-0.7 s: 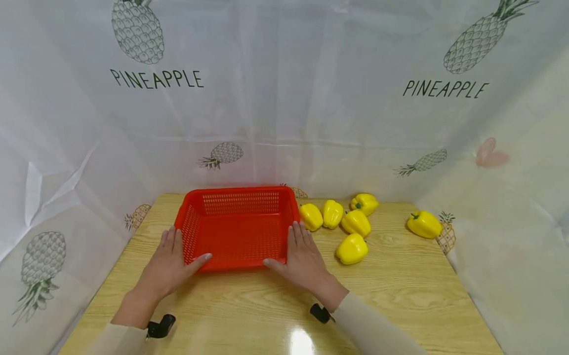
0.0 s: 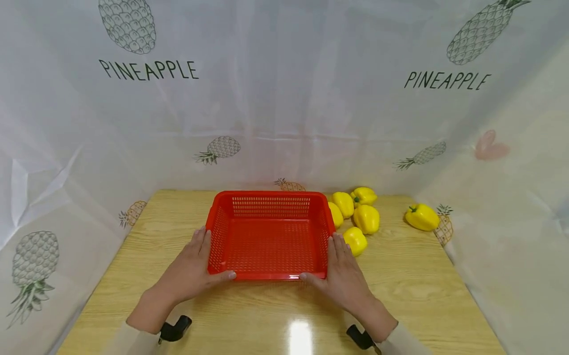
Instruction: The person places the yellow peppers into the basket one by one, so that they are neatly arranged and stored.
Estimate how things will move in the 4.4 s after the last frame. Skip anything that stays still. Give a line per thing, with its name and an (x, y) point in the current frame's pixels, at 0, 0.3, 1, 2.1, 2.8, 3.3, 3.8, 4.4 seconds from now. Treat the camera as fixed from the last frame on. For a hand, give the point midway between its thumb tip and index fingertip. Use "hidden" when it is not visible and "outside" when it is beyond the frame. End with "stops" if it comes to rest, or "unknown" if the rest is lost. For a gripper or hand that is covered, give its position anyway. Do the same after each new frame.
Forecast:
yellow bell pepper: (355, 241) (355, 241) (355, 241) (349, 241) (347, 241) (351, 230) (345, 211) (322, 198)
left hand: (220, 256) (210, 259) (206, 257) (206, 257) (206, 258) (207, 257) (210, 255) (220, 251)
right hand: (318, 260) (313, 260) (324, 246) (353, 249) (351, 243) (356, 232) (349, 213) (324, 199)

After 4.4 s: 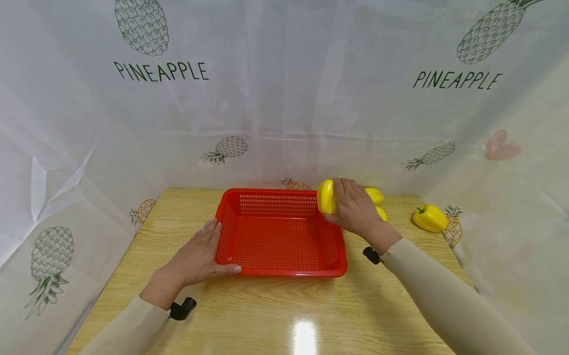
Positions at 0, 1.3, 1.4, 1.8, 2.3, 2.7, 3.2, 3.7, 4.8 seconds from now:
yellow bell pepper: (330, 197) (256, 215) (256, 216) (252, 218) (251, 219) (252, 220) stops
right hand: (331, 199) (256, 218) (255, 219) (252, 221) (251, 223) (250, 225) (252, 225) (251, 225) (277, 209)

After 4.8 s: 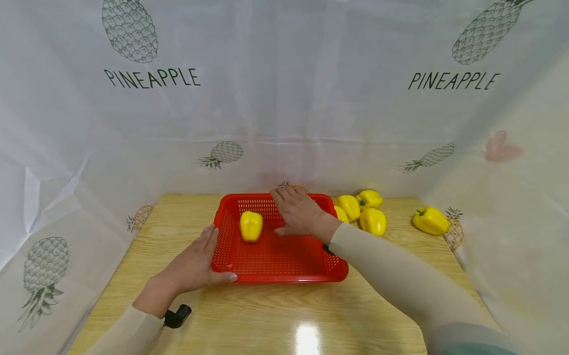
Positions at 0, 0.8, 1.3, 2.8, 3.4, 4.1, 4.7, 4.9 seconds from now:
yellow bell pepper: (341, 215) (341, 215) (342, 218) (353, 234) (353, 234) (354, 232) (357, 228) (359, 223)
right hand: (272, 213) (352, 210) (343, 220) (358, 236) (358, 238) (359, 236) (362, 233) (363, 228)

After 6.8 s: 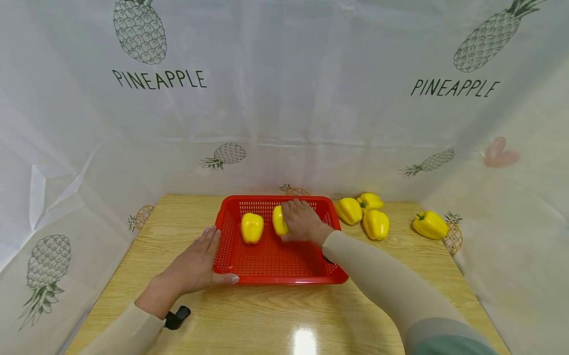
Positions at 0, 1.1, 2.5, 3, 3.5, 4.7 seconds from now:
right hand: (282, 224) (281, 231) (278, 231) (278, 225) (287, 212) (383, 219)

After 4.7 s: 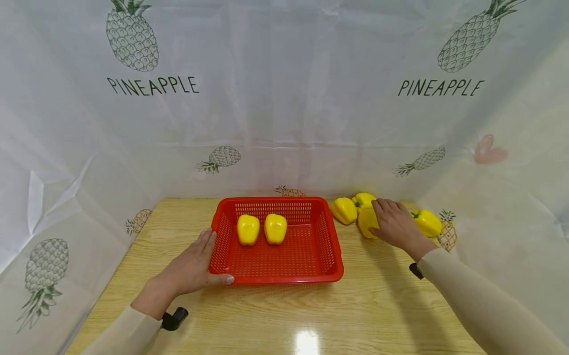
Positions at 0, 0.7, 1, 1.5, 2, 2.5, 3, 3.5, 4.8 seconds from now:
yellow bell pepper: (368, 222) (368, 223) (367, 223) (369, 226) (369, 228) (368, 223) (358, 205) (321, 202) (300, 223)
right hand: (376, 218) (377, 226) (375, 227) (377, 231) (376, 232) (374, 229) (364, 209) (324, 204) (303, 227)

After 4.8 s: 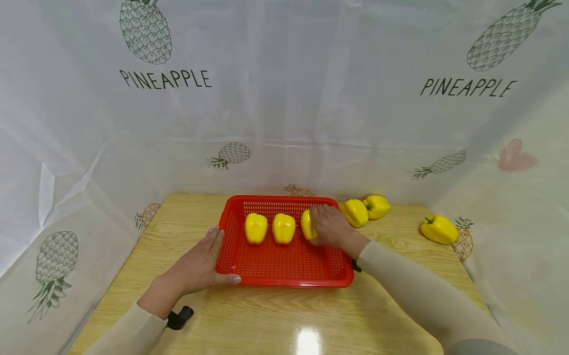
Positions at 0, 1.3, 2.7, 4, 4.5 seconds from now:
right hand: (313, 228) (312, 235) (339, 206) (359, 216) (360, 216)

